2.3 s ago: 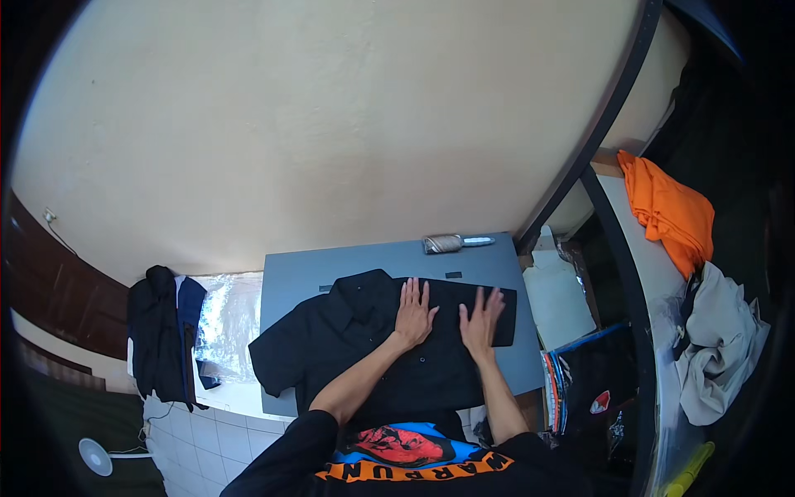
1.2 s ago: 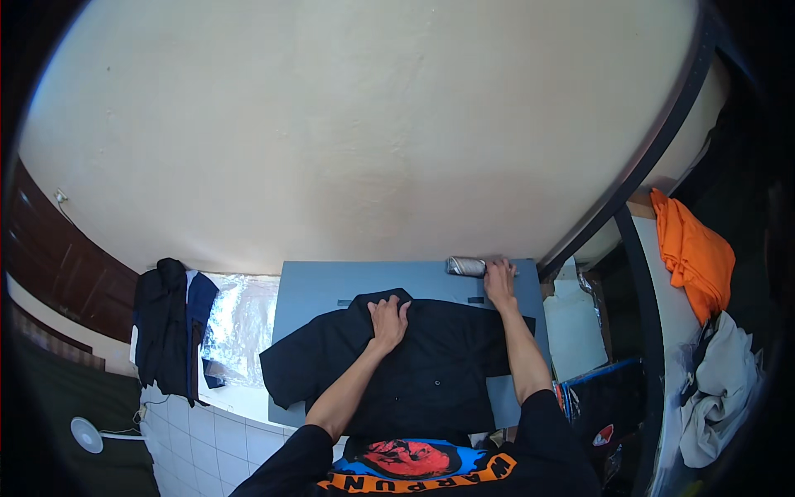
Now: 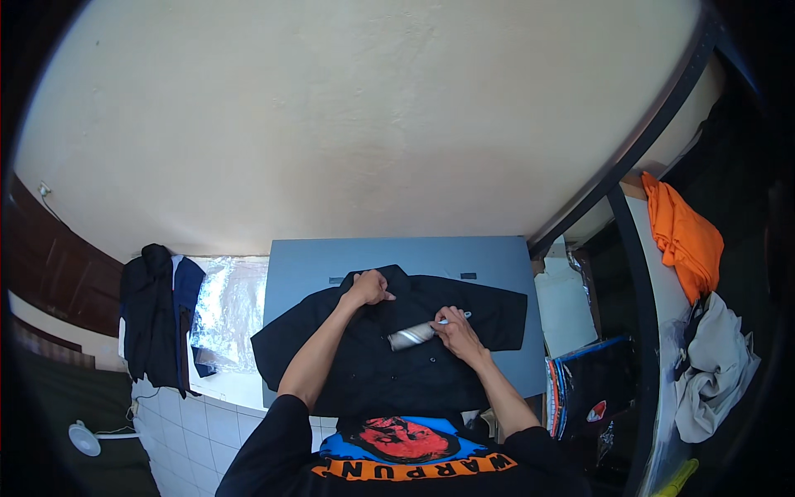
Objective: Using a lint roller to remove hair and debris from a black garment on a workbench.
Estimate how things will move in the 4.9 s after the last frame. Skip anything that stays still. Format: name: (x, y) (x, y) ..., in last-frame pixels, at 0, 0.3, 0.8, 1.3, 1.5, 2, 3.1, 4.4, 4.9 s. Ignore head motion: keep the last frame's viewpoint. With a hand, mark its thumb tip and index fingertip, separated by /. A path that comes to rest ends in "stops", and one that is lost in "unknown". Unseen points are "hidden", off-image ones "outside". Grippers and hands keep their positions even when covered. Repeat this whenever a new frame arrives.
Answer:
lint roller: (417, 334) (410, 314) (411, 320) (436, 306) (435, 308) (489, 306) (464, 307) (520, 332) (513, 345)
left hand: (392, 301)/(377, 298) (389, 300)/(377, 293) (389, 298)/(379, 290) (410, 308)/(411, 277) (419, 306)/(411, 275) (437, 311)/(425, 273) (459, 325)/(453, 288) (470, 344)/(453, 282) (469, 350)/(455, 282)
right hand: (438, 330)/(432, 323) (428, 323)/(426, 316) (430, 323)/(427, 316) (437, 327)/(442, 328) (432, 328)/(438, 333) (481, 322)/(484, 327) (464, 325)/(467, 329) (513, 349)/(514, 355) (506, 362)/(507, 368)

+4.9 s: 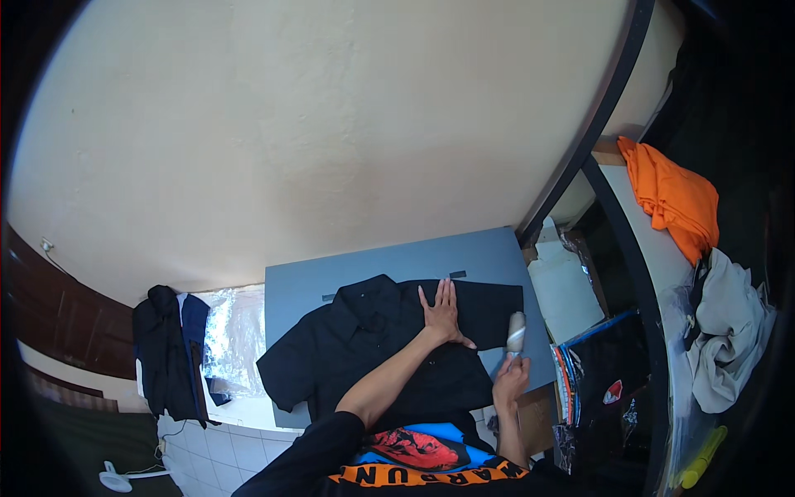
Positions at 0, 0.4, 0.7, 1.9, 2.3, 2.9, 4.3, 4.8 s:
lint roller: (515, 338) (471, 305) (516, 304) (486, 304) (497, 300) (365, 357) (396, 356) (389, 356)
black short-sleeved button shirt: (396, 363) (396, 363) (396, 363) (423, 344) (429, 337) (429, 347) (438, 338) (439, 336)
left hand: (472, 349)/(450, 283) (465, 337)/(448, 279) (471, 349)/(448, 285) (389, 362)/(372, 351) (301, 359)/(281, 360) (307, 339)/(299, 327) (296, 354)/(282, 353) (289, 354)/(273, 345)
right hand: (510, 357)/(513, 362) (471, 327)/(475, 330) (512, 320)/(515, 326) (494, 322)/(497, 307) (495, 323)/(498, 317) (342, 383)/(350, 377) (398, 377)/(394, 382) (392, 375)/(396, 378)

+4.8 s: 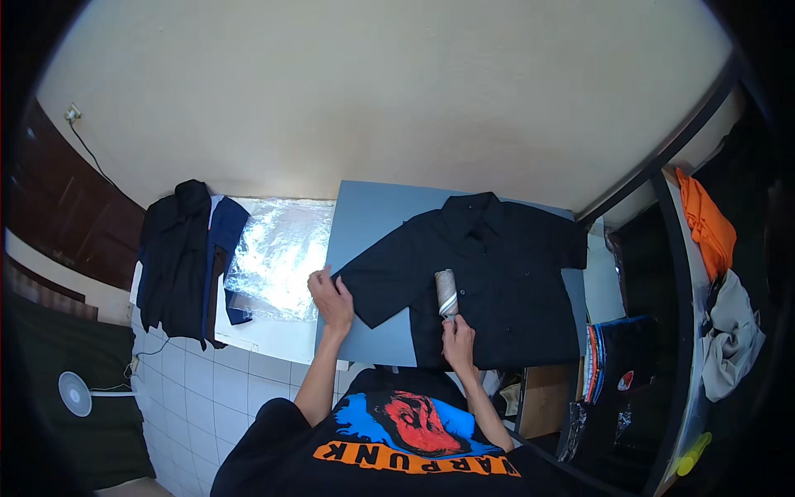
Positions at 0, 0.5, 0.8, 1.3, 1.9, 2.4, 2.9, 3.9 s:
lint roller: (447, 299) (382, 298) (396, 260) (425, 272) (409, 262) (417, 269) (422, 279) (385, 298)
left hand: (341, 279)/(327, 266) (377, 317)/(341, 276) (371, 317)/(334, 283) (365, 310)/(341, 306) (376, 284)/(359, 266) (372, 298)/(362, 296) (371, 305)/(356, 316) (380, 323)/(332, 282)
right hand: (447, 320)/(448, 324) (404, 303)/(400, 291) (412, 271)/(413, 261) (415, 300)/(430, 299) (394, 289)/(405, 287) (416, 289)/(411, 287) (411, 301)/(412, 289) (407, 308)/(405, 297)

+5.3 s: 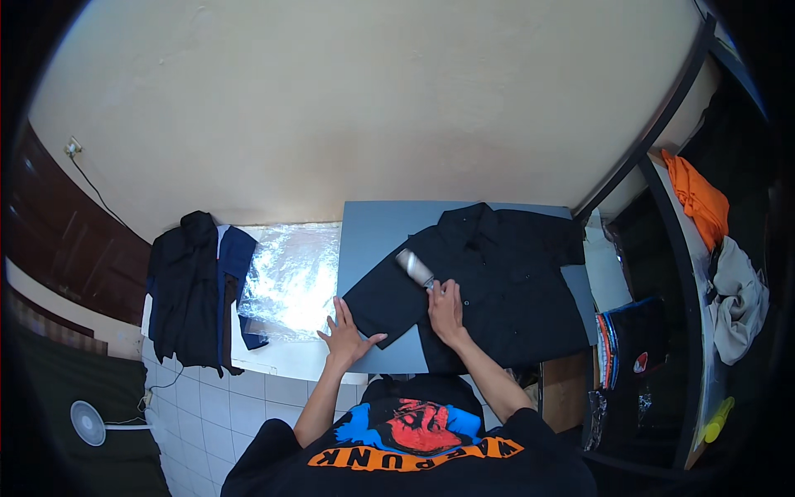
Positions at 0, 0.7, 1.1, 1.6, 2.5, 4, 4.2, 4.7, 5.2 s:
lint roller: (419, 272) (411, 264) (466, 247) (506, 244) (510, 242) (496, 245) (540, 237) (564, 237) (572, 234)
black short-sleeved button shirt: (497, 296) (497, 296) (497, 296) (494, 292) (485, 298) (456, 315) stops
left hand: (385, 338)/(338, 301) (380, 339)/(332, 301) (376, 341)/(331, 305) (463, 241)/(456, 242) (459, 234)/(452, 236) (362, 329)/(351, 327) (399, 294)/(405, 282) (415, 262)/(426, 250) (417, 266)/(418, 254)
right hand: (430, 289)/(436, 286) (421, 280)/(427, 274) (471, 269)/(474, 265) (507, 264)/(510, 263) (507, 261)/(510, 265) (500, 263)/(506, 254) (532, 255)/(541, 253) (546, 258)/(558, 263) (553, 258)/(563, 260)

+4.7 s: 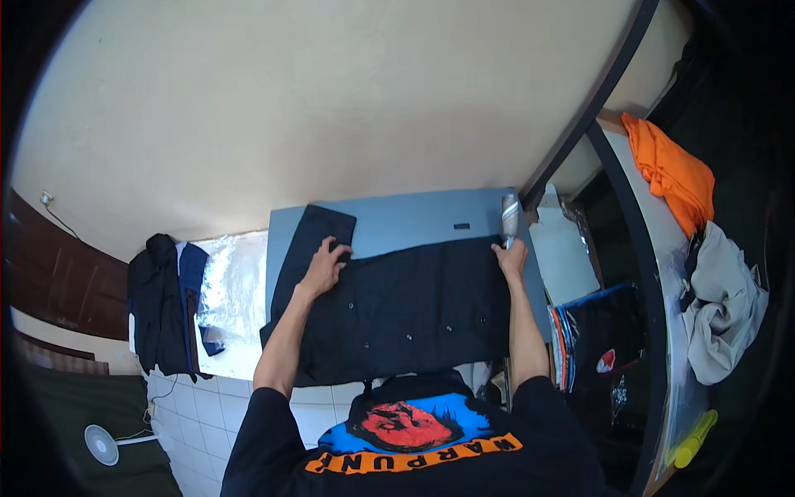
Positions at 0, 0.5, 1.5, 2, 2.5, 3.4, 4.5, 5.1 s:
lint roller: (511, 220) (518, 216) (520, 260) (518, 284) (417, 244) (396, 257) (513, 252) (402, 271)
left hand: (339, 265)/(348, 252) (345, 267)/(344, 255) (353, 263)/(354, 245) (365, 273)/(355, 241) (403, 293)/(392, 258) (367, 275)/(358, 246) (373, 279)/(360, 245) (373, 279)/(358, 243)
right hand: (491, 244)/(505, 249) (498, 245)/(509, 246) (503, 292)/(517, 287) (510, 319)/(520, 314) (419, 262)/(439, 243) (400, 279)/(408, 282) (508, 266)/(512, 273) (404, 289)/(417, 294)

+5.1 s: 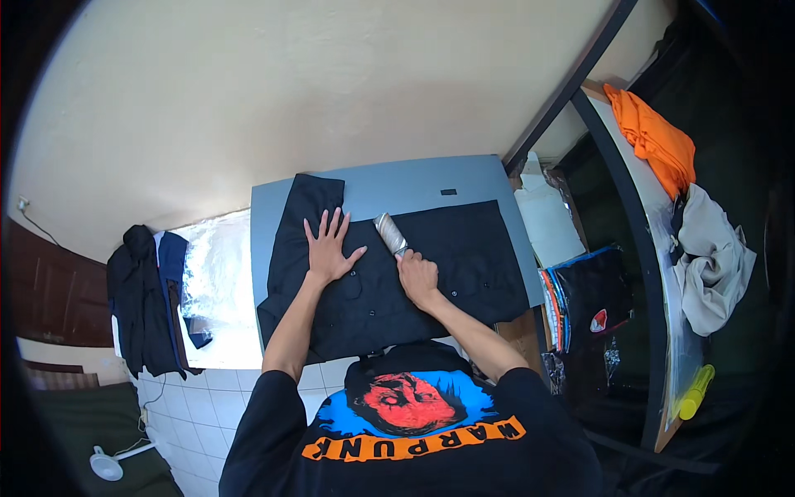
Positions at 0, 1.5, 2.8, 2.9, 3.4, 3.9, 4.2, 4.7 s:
lint roller: (394, 240) (414, 270) (302, 259) (299, 258) (297, 283) (318, 283) (383, 246) (497, 227)
left hand: (364, 249)/(348, 213) (331, 253)/(302, 230) (288, 243)/(240, 231) (285, 243)/(238, 230) (288, 240)/(240, 234) (285, 243)/(248, 222) (344, 244)/(341, 219) (349, 249)/(332, 216)
right hand: (396, 258)/(409, 262) (414, 291)/(428, 297) (315, 268)/(325, 258) (312, 270)/(324, 259) (311, 289)/(322, 274) (331, 299)/(346, 290) (393, 265)/(408, 267) (489, 248)/(496, 255)

